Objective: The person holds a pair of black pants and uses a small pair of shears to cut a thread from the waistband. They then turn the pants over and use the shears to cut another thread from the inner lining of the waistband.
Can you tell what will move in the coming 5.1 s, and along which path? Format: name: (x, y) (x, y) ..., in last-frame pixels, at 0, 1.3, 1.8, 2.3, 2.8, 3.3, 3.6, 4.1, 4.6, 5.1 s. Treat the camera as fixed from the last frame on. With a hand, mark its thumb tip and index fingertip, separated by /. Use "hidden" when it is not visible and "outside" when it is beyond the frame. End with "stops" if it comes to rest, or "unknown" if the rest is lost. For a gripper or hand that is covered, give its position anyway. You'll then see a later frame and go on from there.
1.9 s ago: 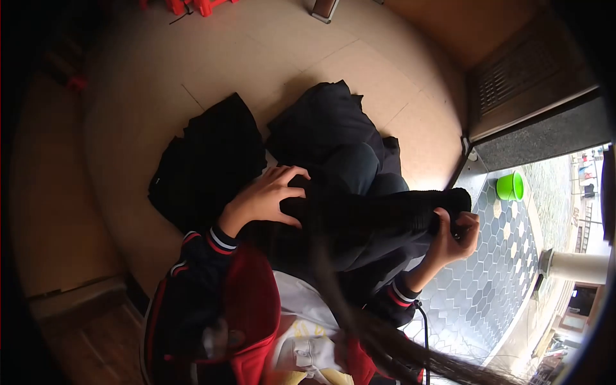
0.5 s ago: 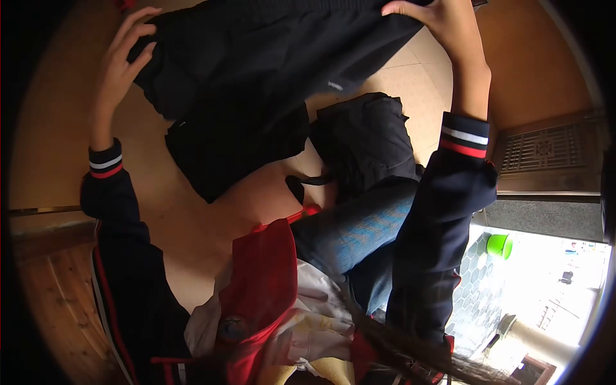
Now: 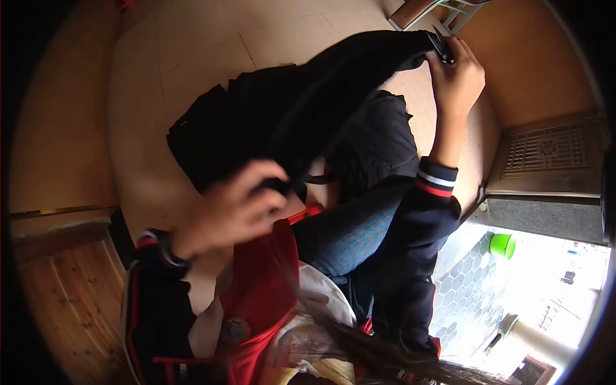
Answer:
black short pants: (322, 96) (249, 123) (218, 134) (279, 170) (248, 125) (233, 65) (246, 118) stops
small black thread shears: (441, 46) (326, 139) (296, 141) (321, 90) (347, 43) (334, 47) hidden hidden hidden (450, 206)
left hand: (268, 216)/(275, 204) (222, 46)/(210, 29) (175, 84)/(170, 68) (173, 211)/(173, 193) (134, 108)/(127, 101) (131, 141)/(130, 133) (201, 195)/(199, 189) (297, 210)/(296, 206) (365, 179)/(371, 169) (364, 168)/(364, 166)
right hand: (423, 49)/(438, 38) (297, 167)/(304, 117) (289, 152)/(283, 135) (383, 120)/(367, 114) (340, 46)/(335, 38) (329, 53)/(322, 37) (314, 148)/(313, 137) (316, 160)/(317, 156) (441, 199)/(443, 196) (452, 201)/(445, 197)

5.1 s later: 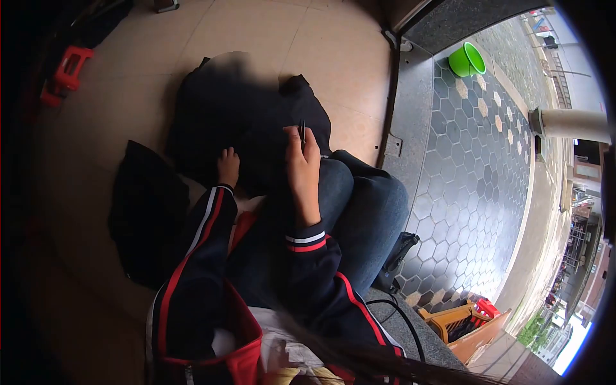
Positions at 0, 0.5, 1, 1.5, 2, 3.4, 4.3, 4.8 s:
black short pants: (250, 125) (250, 127) (245, 127) (309, 198) (328, 229) (345, 247) (357, 168) (307, 215)
small black thread shears: (302, 135) (303, 129) (300, 134) (423, 159) (429, 250) (391, 318) (464, 282) (400, 247)
left hand: (234, 158)/(234, 155) (233, 155)/(232, 150) (210, 88)/(202, 87) outside (285, 152)/(277, 129) (338, 180)/(374, 166) (144, 268)/(227, 274) (199, 212)/(217, 214)
right hand: (294, 128)/(286, 131) (298, 126)/(284, 129) (270, 135)/(291, 118) (390, 140)/(377, 139) (412, 255)/(416, 247) (362, 334)/(389, 310) (452, 289)/(468, 265) (382, 256)/(387, 237)

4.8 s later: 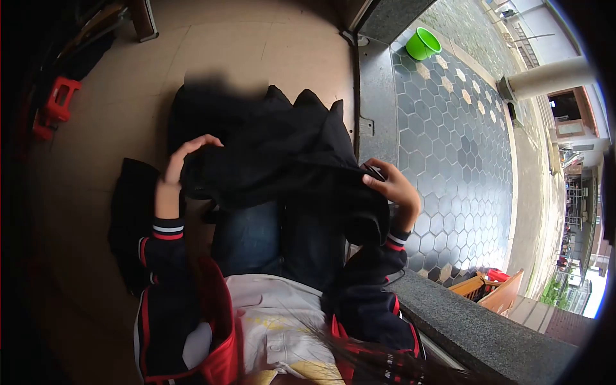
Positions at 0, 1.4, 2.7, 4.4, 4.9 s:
small black thread shears: (375, 173) (343, 111) (492, 317) hidden (406, 165)
left hand: (198, 150)/(213, 153) (295, 132)/(303, 134) unknown
right hand: (360, 182)/(362, 170) (335, 106)/(323, 116) (528, 369)/(530, 382) unknown

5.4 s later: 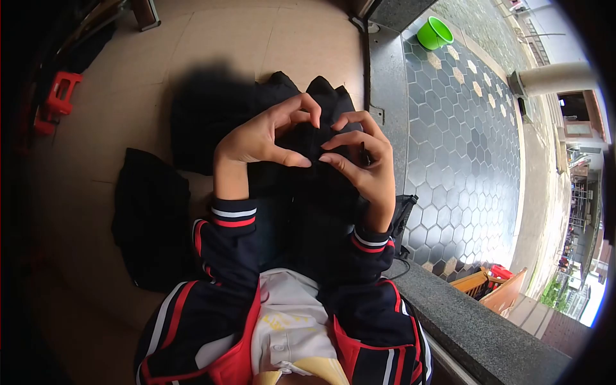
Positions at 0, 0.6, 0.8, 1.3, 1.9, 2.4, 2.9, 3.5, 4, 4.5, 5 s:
black short pants: (310, 154) (322, 155) (317, 151) (315, 147) (341, 159) (323, 156) (296, 151) (286, 169) (283, 161) (277, 150) (272, 150)
small black thread shears: (367, 156) (376, 171) (380, 176) (390, 192) (414, 165) (431, 213) (392, 258) (396, 225) (376, 177) (350, 154) (340, 143)
left hand: (305, 170)/(316, 126) (314, 179)/(322, 132) (311, 178)/(316, 127) (332, 186)/(333, 128) (339, 181)/(352, 134) (372, 237)/(368, 243) (306, 197)/(332, 215) (327, 222)/(332, 185) (318, 198)/(316, 183) (194, 148)/(219, 137) (191, 161)/(203, 163)
right hand: (324, 160)/(329, 147) (350, 158)/(346, 142) (357, 153)/(360, 139) (356, 166)/(365, 158) (373, 160)/(394, 149) (408, 172)/(420, 184) (357, 235)/(364, 227) (334, 251)/(371, 183) (335, 190)/(350, 156) (328, 157)/(332, 152) (317, 152)/(324, 148)

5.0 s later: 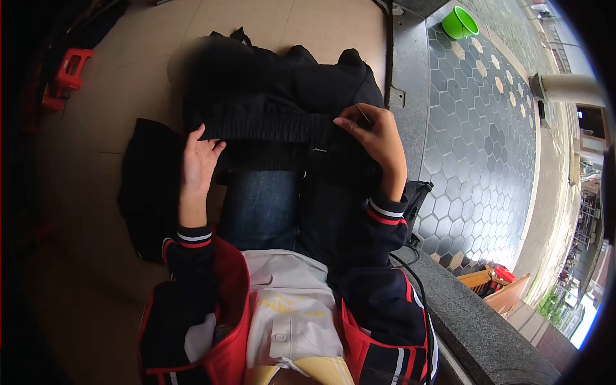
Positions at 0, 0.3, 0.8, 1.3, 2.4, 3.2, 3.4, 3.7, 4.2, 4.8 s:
black short pants: (289, 120) (292, 118) (297, 117) (300, 111) (310, 118) (314, 117) (314, 117) (318, 109) (312, 112) (308, 116)
small black thread shears: (364, 116) (365, 111) (368, 114) (360, 125) (377, 114) (363, 111) (367, 109) (396, 104) (397, 105) (366, 138)
left hand: (201, 125)/(214, 129) (241, 133)/(258, 143) (296, 130)/(309, 152) (283, 125)/(296, 149) (320, 106)/(330, 94) (312, 126)/(317, 106) (313, 122)/(318, 102) (304, 119)/(305, 107) (312, 153)/(306, 145) (303, 142)/(299, 140)
right hand: (339, 122)/(346, 119) (347, 119)/(348, 114) (352, 121)/(353, 112) (337, 152)/(343, 112) (356, 111)/(348, 105) (333, 138)/(342, 112) (336, 125)/(344, 113) (366, 99)/(370, 98) (369, 99)/(373, 97) (375, 129)/(358, 132)

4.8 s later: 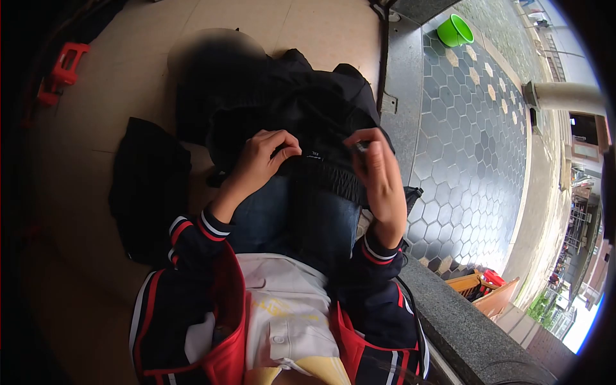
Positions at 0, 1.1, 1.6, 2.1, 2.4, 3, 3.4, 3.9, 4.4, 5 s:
black short pants: (303, 123) (307, 122) (302, 121) (302, 121) (302, 124) (303, 138) (311, 142) (309, 146) stops
small black thread shears: (360, 148) (317, 161) (320, 161) (331, 149) (334, 148) (351, 155) (361, 170) (367, 211) (372, 208) (359, 195)
left hand: (297, 149)/(293, 147) (298, 150)/(295, 147) (278, 146)/(273, 147) (259, 211)/(265, 192) (288, 171)/(298, 170) (287, 187)/(302, 175) (290, 212)/(302, 180) (292, 204)/(302, 185) (295, 202)/(311, 183) (292, 201)/(309, 185)
right hand: (370, 141)/(353, 142) (307, 165)/(319, 157) (310, 169)/(323, 156) (324, 153)/(331, 141) (323, 150)/(327, 145) (332, 161)/(332, 166) (333, 179)/(333, 177) (339, 210)/(344, 185) (358, 200)/(361, 180) (337, 211)/(371, 182)

